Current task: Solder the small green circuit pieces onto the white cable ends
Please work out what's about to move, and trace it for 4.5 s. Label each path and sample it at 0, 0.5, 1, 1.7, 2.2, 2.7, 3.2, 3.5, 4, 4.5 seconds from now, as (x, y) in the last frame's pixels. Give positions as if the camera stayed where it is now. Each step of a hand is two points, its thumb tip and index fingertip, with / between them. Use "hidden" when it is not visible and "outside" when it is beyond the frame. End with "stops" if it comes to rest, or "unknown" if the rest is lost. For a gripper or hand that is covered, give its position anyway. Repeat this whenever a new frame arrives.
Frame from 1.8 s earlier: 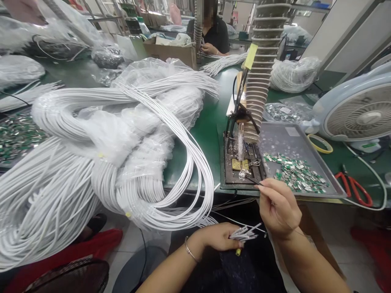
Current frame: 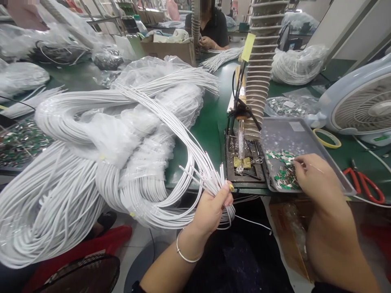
bunch of white cables: (214, 184) (218, 183) (221, 183) (222, 179) (224, 176) (224, 172) (225, 171) (225, 171) (224, 173) (222, 178)
small green circuit piece: hidden (252, 182) (242, 179) (241, 176) (243, 171) (243, 170) (245, 168) (245, 168) (244, 170) (242, 178)
thin solder wire: (314, 167) (277, 194) (267, 190) (269, 196) (262, 188) (261, 186) (262, 185) (262, 185) (262, 187) (266, 194)
left hand: (232, 185)/(230, 186) (235, 182)/(235, 183) (239, 182)/(239, 182) (239, 179)/(239, 179) (240, 174)/(241, 174) (241, 172)/(241, 171) (242, 171)/(240, 170) (242, 170)/(241, 170) (242, 172)/(241, 173) (240, 179)/(239, 181)
right hand: (295, 162)/(293, 166) (258, 185)/(253, 184) (246, 183)/(243, 182) (256, 190)/(254, 180) (251, 183)/(245, 178) (250, 180)/(244, 175) (251, 179)/(244, 174) (250, 179)/(245, 173) (250, 180)/(243, 176) (250, 181)/(244, 178)

